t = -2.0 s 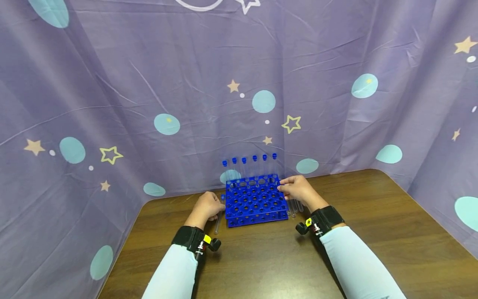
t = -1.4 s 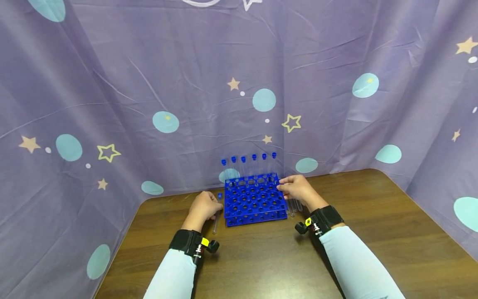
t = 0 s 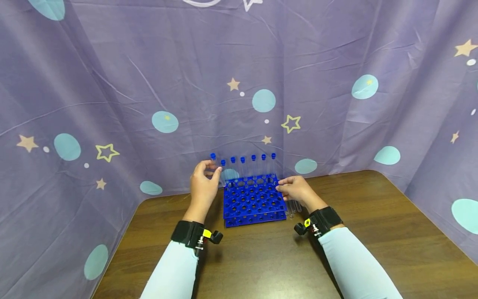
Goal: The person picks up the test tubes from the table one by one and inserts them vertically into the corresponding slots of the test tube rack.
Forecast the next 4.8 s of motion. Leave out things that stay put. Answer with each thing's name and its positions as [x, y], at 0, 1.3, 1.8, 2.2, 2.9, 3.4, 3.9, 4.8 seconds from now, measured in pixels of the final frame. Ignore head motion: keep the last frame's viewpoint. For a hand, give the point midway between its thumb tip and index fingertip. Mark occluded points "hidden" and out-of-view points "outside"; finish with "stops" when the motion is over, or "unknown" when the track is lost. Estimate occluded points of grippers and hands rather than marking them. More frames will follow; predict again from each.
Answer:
clear test tube with blue cap: [219, 171] [226, 183] stops
left hand: [212, 165] [220, 178] [220, 179] [221, 181] [217, 192] [218, 202] [221, 204] [222, 204]
right hand: [271, 187] [271, 187] [272, 187] [272, 187] [272, 187] [271, 187] [272, 187] [293, 179]

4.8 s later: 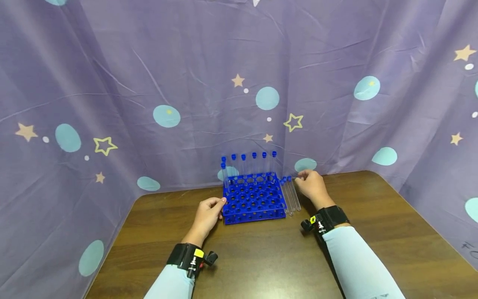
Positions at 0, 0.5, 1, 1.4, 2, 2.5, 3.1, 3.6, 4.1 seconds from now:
clear test tube with blue cap: [296, 194] [296, 194] [296, 193] [300, 194] [299, 194] [298, 187] [290, 168] [260, 165] [238, 169]
right hand: [293, 178] [292, 183] [288, 186] [290, 189] [289, 191] [290, 179] [284, 162] [255, 160] [234, 163]

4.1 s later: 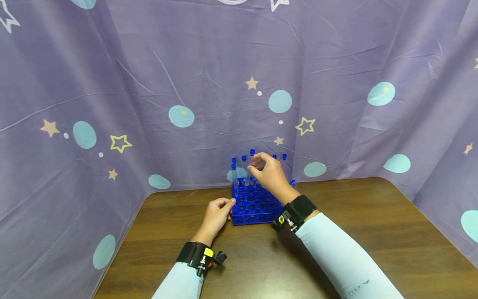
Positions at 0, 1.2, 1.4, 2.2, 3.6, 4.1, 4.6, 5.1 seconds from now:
clear test tube with blue cap: [249, 169] [246, 182] stops
right hand: [245, 164] [239, 176] [240, 177] [257, 178] [294, 184] [293, 187] stops

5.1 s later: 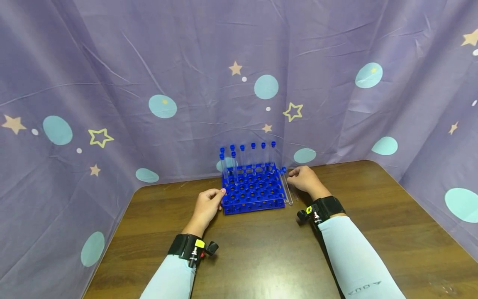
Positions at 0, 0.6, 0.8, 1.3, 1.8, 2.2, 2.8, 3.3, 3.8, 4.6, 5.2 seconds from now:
clear test tube with blue cap: [289, 185] [292, 184] [292, 184] [293, 184] [292, 182] [292, 175] [287, 159] [271, 156] [254, 162] [245, 168] [245, 171]
right hand: [283, 178] [284, 179] [283, 180] [283, 179] [284, 176] [284, 169] [282, 154] [267, 153] [247, 156] [238, 164] [239, 168]

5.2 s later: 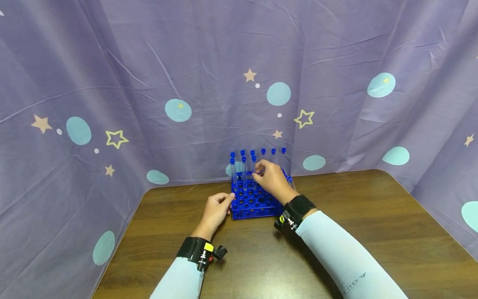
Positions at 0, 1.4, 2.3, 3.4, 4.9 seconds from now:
right hand: [249, 173] [286, 171] [288, 183] stops

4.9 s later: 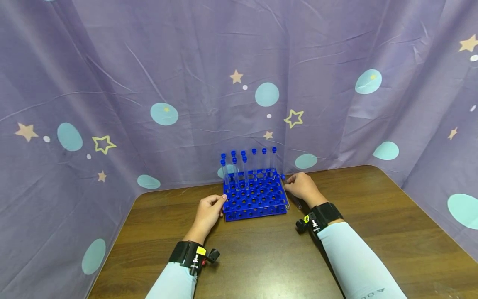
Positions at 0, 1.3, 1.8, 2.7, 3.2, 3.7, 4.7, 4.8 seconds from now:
clear test tube with blue cap: [292, 192] [287, 165] [278, 161] [257, 168] [256, 174] stops
right hand: [281, 185] [282, 157] [275, 155] [251, 160] [251, 167] [250, 169] [270, 170] [271, 170]

